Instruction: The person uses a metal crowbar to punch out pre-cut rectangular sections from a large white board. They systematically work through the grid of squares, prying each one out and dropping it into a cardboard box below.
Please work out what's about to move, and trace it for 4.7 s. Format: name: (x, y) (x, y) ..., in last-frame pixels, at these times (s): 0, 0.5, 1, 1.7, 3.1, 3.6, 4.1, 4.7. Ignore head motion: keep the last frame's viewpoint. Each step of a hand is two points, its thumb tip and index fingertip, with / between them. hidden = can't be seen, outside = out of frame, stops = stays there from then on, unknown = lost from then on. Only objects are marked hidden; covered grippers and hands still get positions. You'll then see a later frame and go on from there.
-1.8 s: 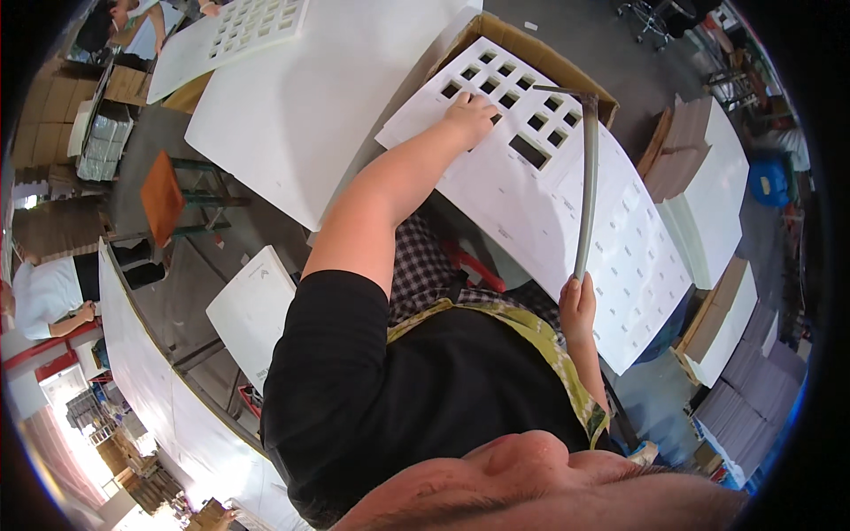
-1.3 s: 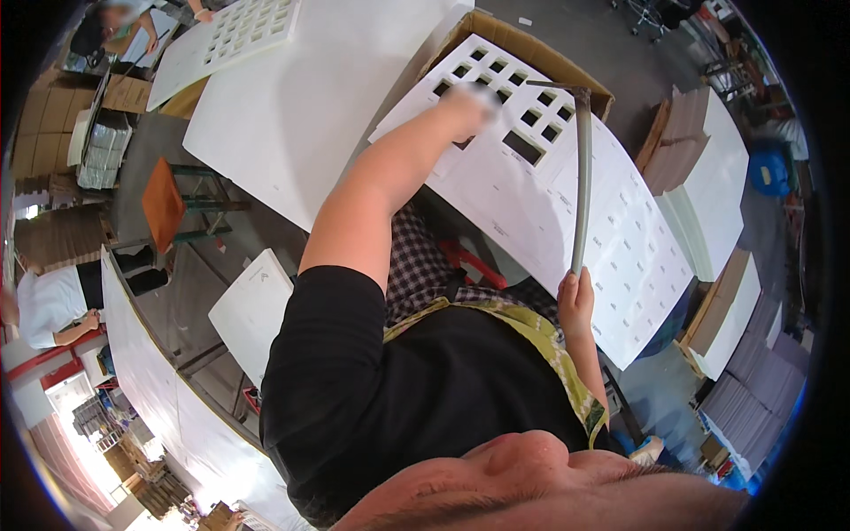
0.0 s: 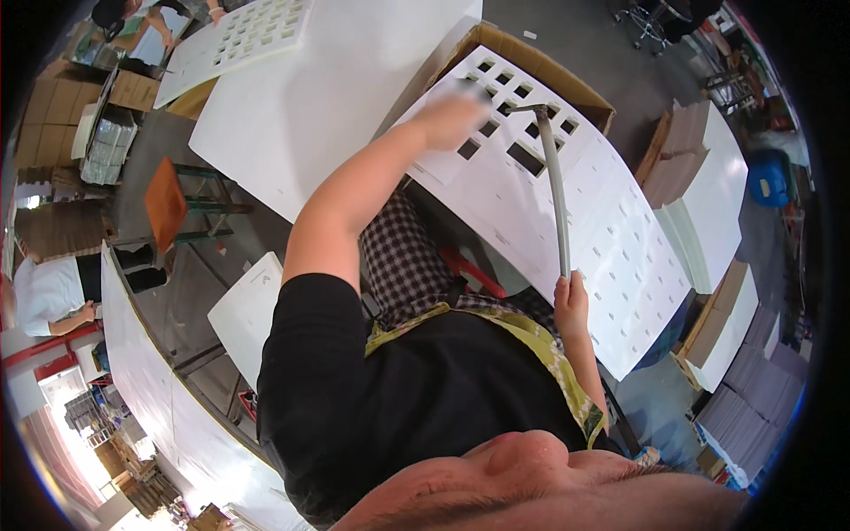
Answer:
metal crowbar: (556, 186) (502, 181) (574, 180) (595, 192) (527, 121) (397, 107) (409, 62) (411, 65)
large white pre-cut board: (554, 196) (546, 188) (541, 194) (540, 194) (538, 182) (527, 173) (509, 179) (519, 171)
left hand: (459, 127)/(471, 112) (410, 112)/(402, 123) (411, 112)/(403, 122) (413, 113)/(406, 125) (406, 156)/(404, 165) (428, 161)/(428, 160) (392, 138)/(426, 122) (411, 124)/(448, 117)
right hand: (559, 277)/(560, 284) (532, 261)/(538, 268) (541, 269)/(543, 267) (544, 268)/(548, 274) (528, 201)/(541, 205) (444, 144)/(455, 139) (456, 124)/(465, 121) (452, 126)/(464, 120)

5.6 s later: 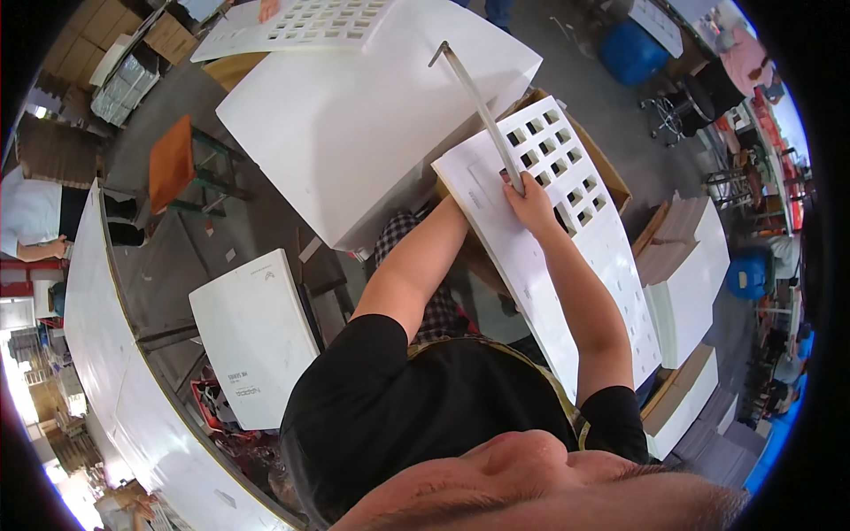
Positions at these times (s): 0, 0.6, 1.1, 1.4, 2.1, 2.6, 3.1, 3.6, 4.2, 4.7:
metal crowbar: (486, 115) (468, 131) (514, 145) (544, 211) (533, 217) (578, 206) (516, 222) (553, 222) (540, 228) (535, 231)
left hand: (475, 159)/(503, 166) (442, 163)/(441, 168) (455, 173)/(442, 174) (456, 172)/(439, 170) (454, 174)/(437, 172) (454, 173)/(437, 172) (452, 174)/(437, 171) (446, 171)/(435, 169) (440, 154)/(435, 162) (448, 149)/(432, 158)
right hand: (506, 185)/(513, 182) (495, 189)/(504, 186) (538, 225)/(549, 222) (550, 290)/(553, 295) (542, 293)/(546, 293) (548, 296)/(550, 301) (530, 293)/(534, 304) (557, 307)/(561, 312) (548, 321)/(551, 323) (542, 312)/(547, 316)

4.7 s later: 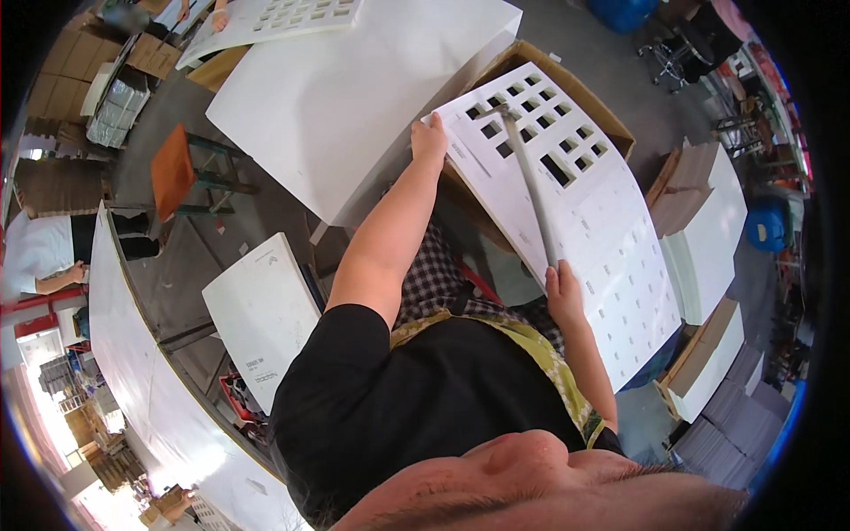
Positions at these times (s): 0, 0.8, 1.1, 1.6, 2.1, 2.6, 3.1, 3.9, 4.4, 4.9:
metal crowbar: (534, 186) (547, 175) (540, 178) (545, 174) (584, 234) (602, 248) (571, 235) (587, 235) (571, 231) (695, 273)
left hand: (436, 113)/(423, 125) (434, 120)/(419, 126) (436, 122)/(420, 128) (436, 117)/(419, 123) (493, 160)/(480, 145) (498, 160)/(493, 153) (497, 158)/(491, 152) (498, 158)/(491, 154) (498, 158)/(490, 156) (504, 154)/(492, 141)
right hand: (549, 269)/(555, 274) (538, 271)/(544, 273) (539, 270)/(546, 273) (550, 271)/(555, 273) (579, 314)/(579, 322) (574, 323)/(575, 325) (566, 322)/(571, 324) (568, 322)/(572, 326) (570, 317)/(576, 324) (646, 312)/(642, 324)

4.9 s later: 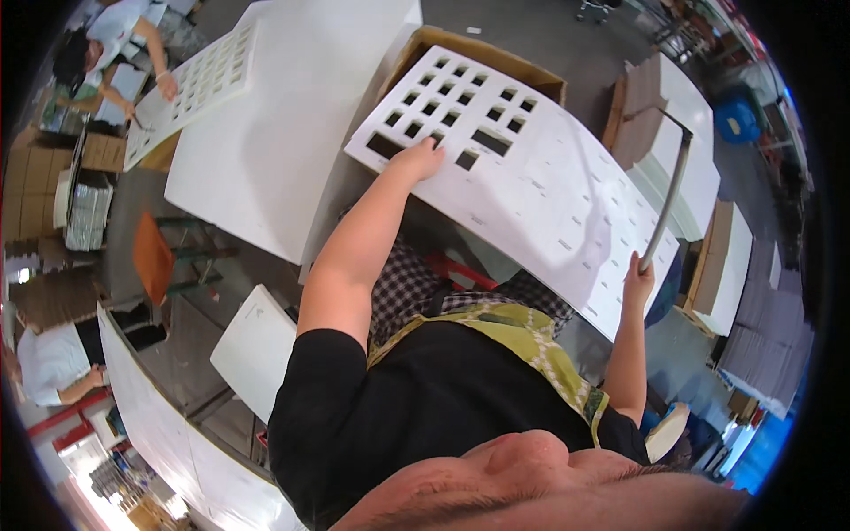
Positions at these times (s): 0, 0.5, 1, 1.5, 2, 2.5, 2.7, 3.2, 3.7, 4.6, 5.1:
metal crowbar: (671, 199) (683, 257) (688, 246) (695, 256) (683, 235) (544, 203) (529, 218) (533, 209) (571, 221) (546, 204) (535, 209)
right hand: (633, 254)/(632, 267) (658, 276)/(655, 282) (659, 277)/(659, 276) (660, 273)/(663, 276) (651, 260)/(653, 261) (571, 271)/(568, 283) (555, 282)/(557, 290) (552, 282)/(554, 287) (558, 288)/(557, 291) (561, 283)/(563, 291) (551, 290)/(553, 297)

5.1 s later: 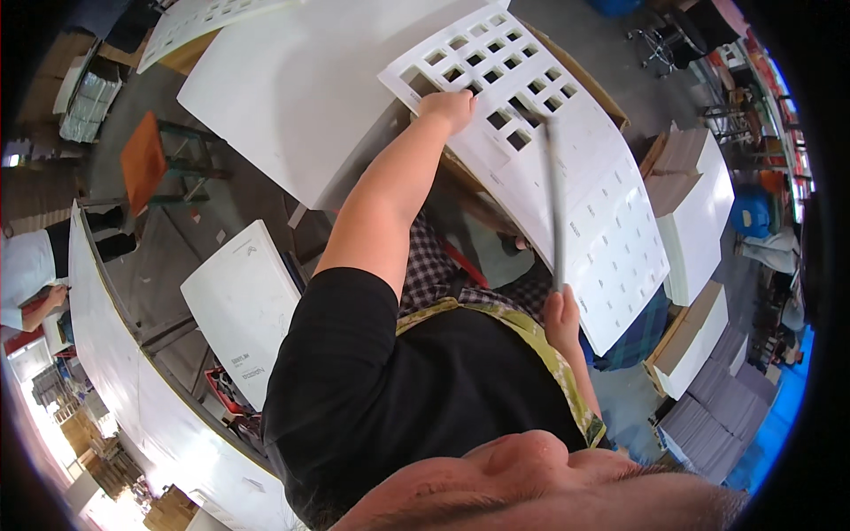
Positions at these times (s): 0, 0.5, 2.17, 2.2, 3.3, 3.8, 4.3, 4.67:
metal crowbar: (558, 202) (560, 221) (563, 229) (564, 229) (556, 226) (596, 226) (582, 220) (569, 223)
left hand: (472, 102)/(462, 106) (472, 99)/(463, 103) (475, 193)/(472, 166) (475, 192)/(472, 166) (478, 190)/(476, 173) (478, 190)/(474, 170) (480, 186)/(487, 158) (486, 190)/(475, 165)
right hand: (552, 294)/(551, 302) (545, 294)/(548, 296) (567, 306)/(564, 314) (567, 306)/(564, 313) (557, 306)/(557, 310) (566, 306)/(564, 312) (568, 302)/(564, 311) (562, 300)/(561, 308)

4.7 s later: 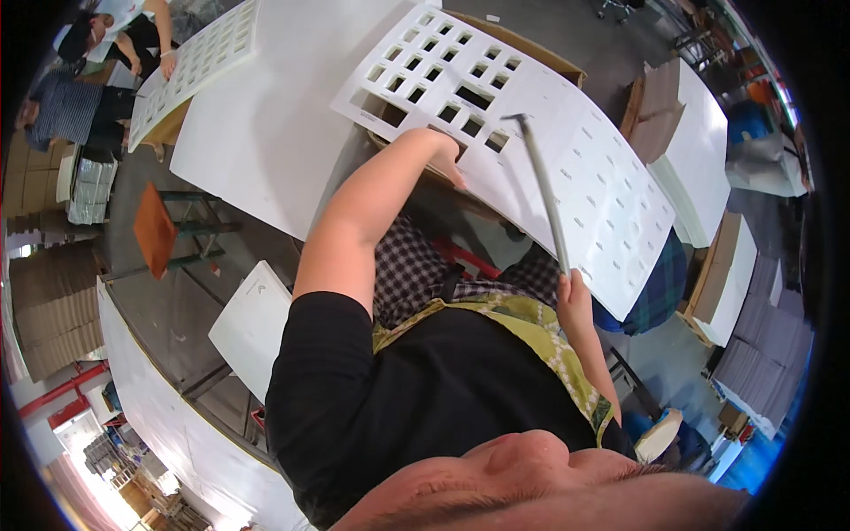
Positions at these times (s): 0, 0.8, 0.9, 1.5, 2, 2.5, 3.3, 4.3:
metal crowbar: (549, 195) (541, 196) (542, 193) (581, 178) (599, 184) (599, 187) (564, 213) (549, 225)
left hand: (459, 186)/(445, 165) (447, 157)/(444, 153) (447, 158)/(443, 157) (486, 137)/(489, 135) (500, 128)/(515, 109) (503, 126)/(523, 110) (465, 156)/(449, 162) (464, 153)/(449, 163)
right hand: (560, 274)/(562, 282) (563, 270)/(565, 283) (562, 268)/(565, 280) (582, 269)/(579, 282) (590, 266)/(579, 280) (591, 269)/(582, 282) (579, 295)/(578, 304) (564, 298)/(565, 304)

